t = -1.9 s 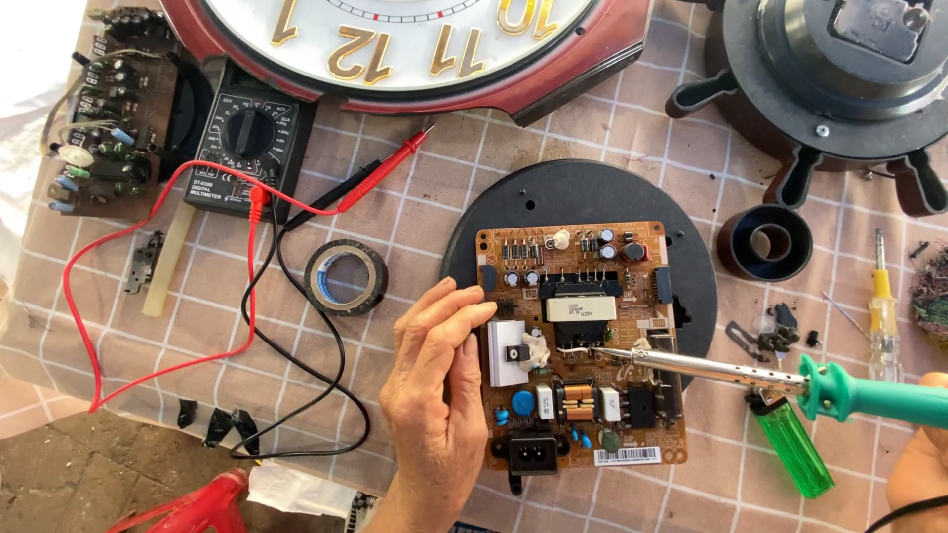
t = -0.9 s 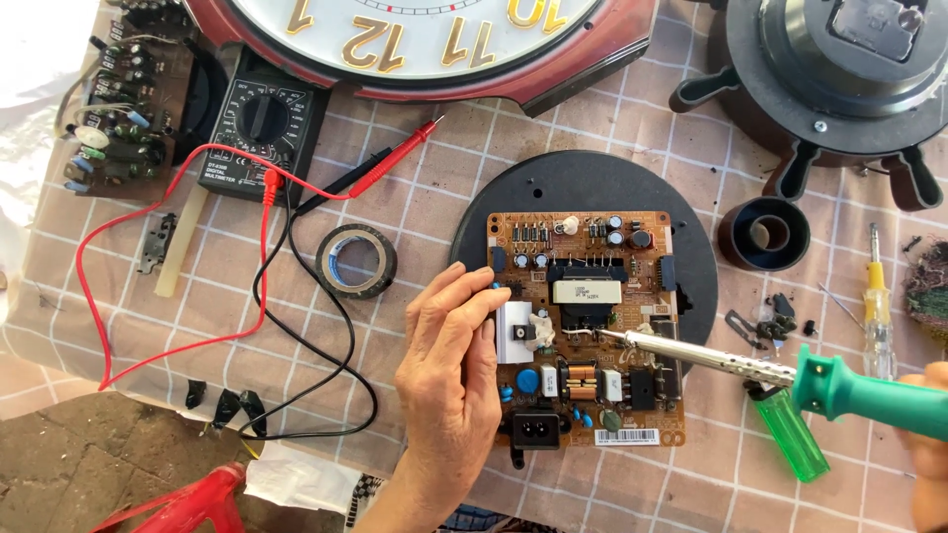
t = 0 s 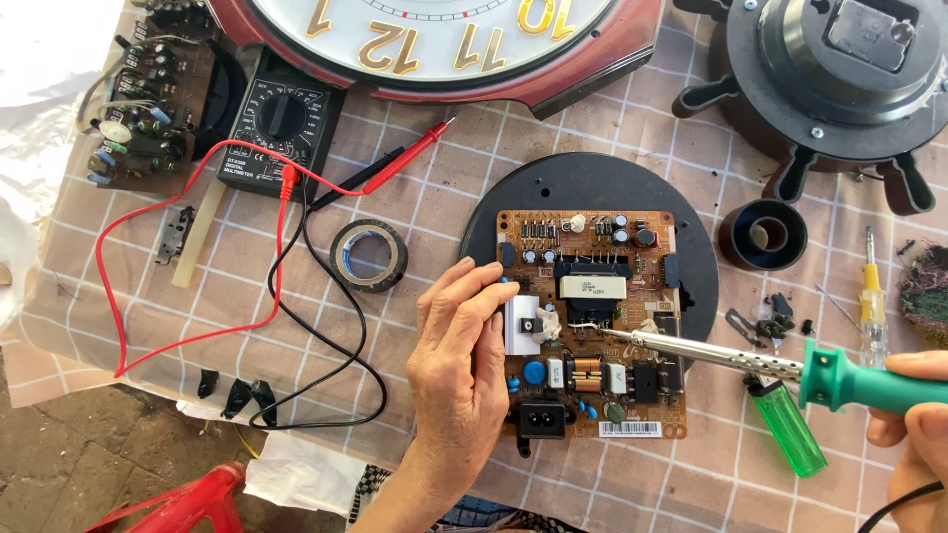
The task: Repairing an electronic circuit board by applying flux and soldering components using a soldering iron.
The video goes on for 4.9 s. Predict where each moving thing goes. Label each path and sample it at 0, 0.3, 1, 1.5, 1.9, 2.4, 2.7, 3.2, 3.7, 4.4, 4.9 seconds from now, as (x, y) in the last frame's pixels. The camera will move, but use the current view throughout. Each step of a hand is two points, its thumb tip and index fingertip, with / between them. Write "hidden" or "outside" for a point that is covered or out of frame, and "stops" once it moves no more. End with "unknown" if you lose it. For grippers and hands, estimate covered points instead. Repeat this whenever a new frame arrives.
green-handled soldering iron: (819, 375) (818, 370) (801, 398) (793, 420) (800, 421) (806, 411) (806, 407) (802, 411) (768, 422) (788, 419) (787, 419)
right hand: (927, 405)/(903, 364) (919, 386)/(896, 357) (898, 431)/(878, 399) (892, 442)/(890, 418) (912, 445)/(903, 423) (908, 413)/(901, 400) (892, 415)/(884, 405) (904, 420)/(899, 405) (872, 461)/(866, 428) (871, 455)/(865, 425) (877, 453)/(867, 420)

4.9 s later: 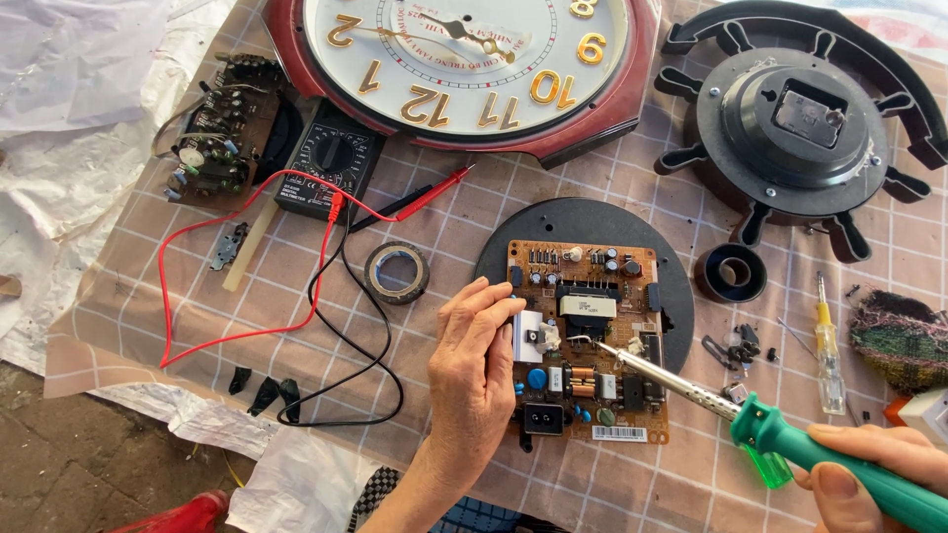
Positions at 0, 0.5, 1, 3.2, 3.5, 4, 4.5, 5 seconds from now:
green-handled soldering iron: (752, 422) (757, 425) (757, 422) (667, 455) (669, 456) (673, 457) (659, 462) (642, 468)
right hand: (823, 445)/(817, 423) (837, 441)/(831, 425) (830, 440)/(826, 420) (698, 530)/(689, 484) unknown

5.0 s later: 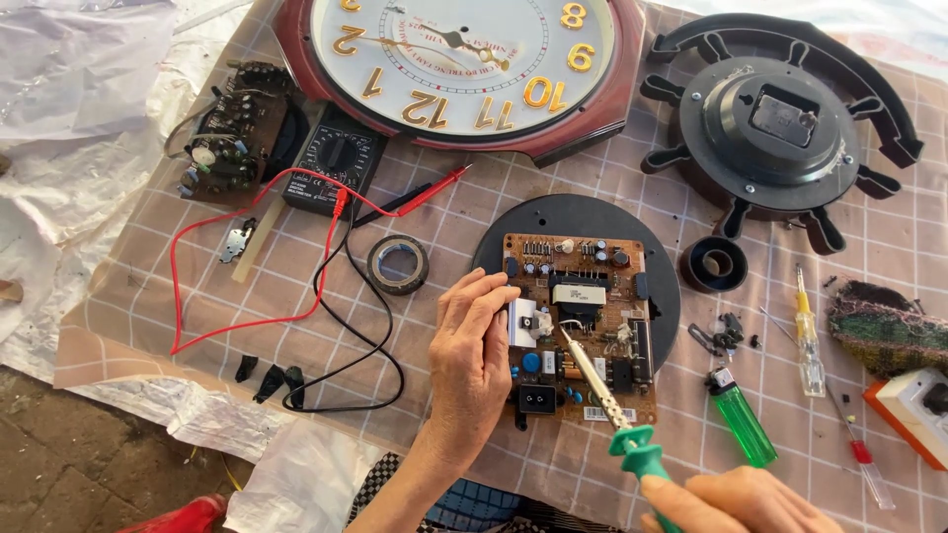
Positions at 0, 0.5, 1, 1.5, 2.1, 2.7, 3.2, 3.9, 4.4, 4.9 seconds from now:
green-handled soldering iron: (633, 444) (830, 375) (843, 385) (853, 384) (834, 376) (839, 373) (833, 377) stops
brown and green circuit board: (576, 327) (576, 327) (582, 328) (487, 230) (562, 333) (541, 301) (568, 298) (589, 338) stops
left hand: (499, 309)/(515, 292) (580, 455)/(597, 349) (559, 385)/(598, 337) (496, 305)/(481, 258) (518, 340)/(531, 329) (550, 218)/(567, 223) (618, 239)/(603, 241) (629, 301)/(613, 292) (638, 322)/(612, 326) (638, 314)/(619, 322)
right hand: (665, 521)/(658, 466) (894, 410)/(878, 393) (911, 420)/(892, 404) (923, 417)/(901, 405) (906, 407)/(880, 395) (936, 424)/(891, 396) (931, 425)/(885, 399) (922, 423)/(876, 400) (924, 426)/(876, 403) (930, 431)/(880, 405)

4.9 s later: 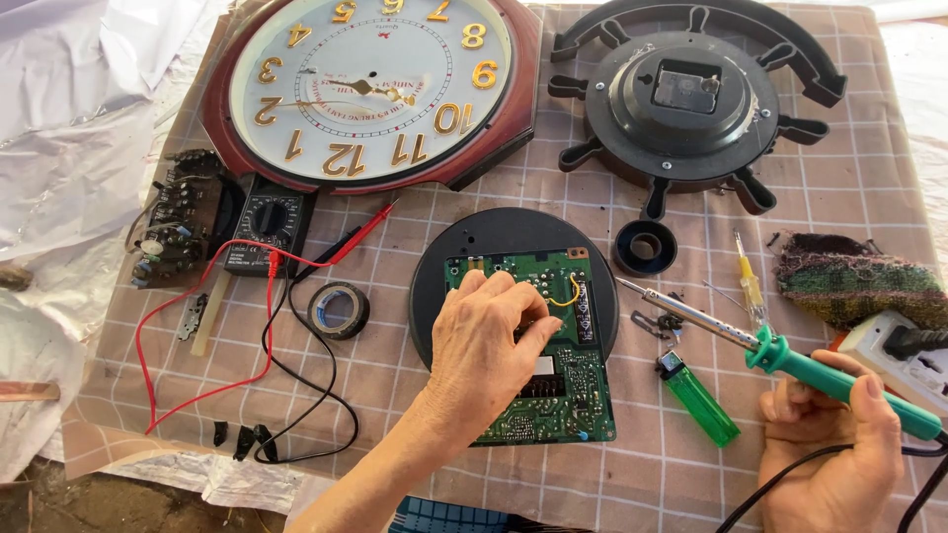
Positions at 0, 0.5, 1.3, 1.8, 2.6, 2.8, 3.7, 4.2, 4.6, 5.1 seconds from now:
green-handled soldering iron: (766, 349) (766, 360) (708, 393) (694, 411) (654, 451) (642, 442) (711, 404) (709, 414) (699, 397) (656, 389)
right hand: (862, 383)/(819, 362) (863, 386)/(815, 366) (800, 413)/(777, 402) (789, 450)/(768, 428) outside/(700, 487) outside/(679, 476) (811, 442)/(783, 416) (817, 436)/(786, 418) (800, 413)/(769, 398) (745, 407)/(726, 385)

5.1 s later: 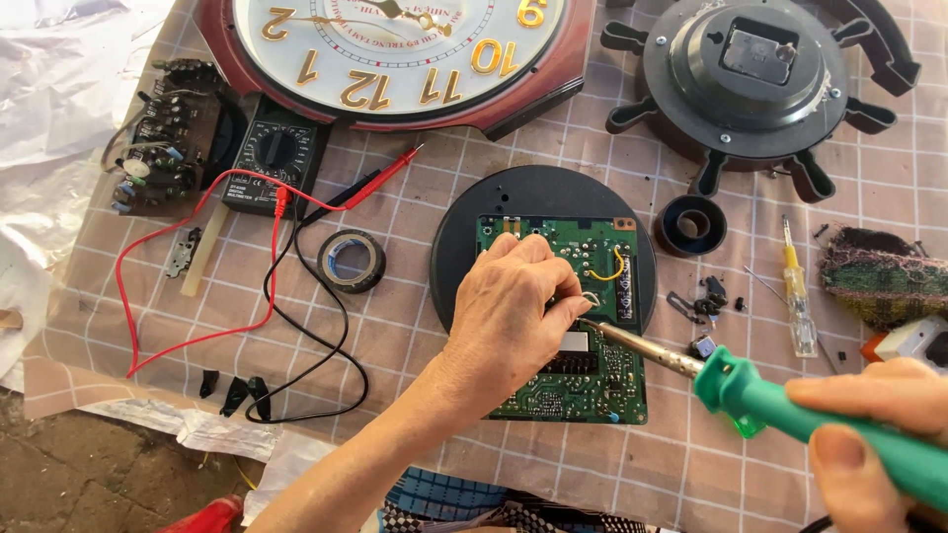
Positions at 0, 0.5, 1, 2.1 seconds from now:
green-handled soldering iron: (721, 381) (715, 376) (714, 376) (817, 304)
left hand: (586, 301)/(569, 310) (588, 303)/(570, 312) (587, 302)/(570, 310) (616, 240)/(609, 249)
right hand: (834, 410)/(804, 383) (806, 419)/(786, 380) (812, 410)/(792, 376) (936, 320)/(891, 319)

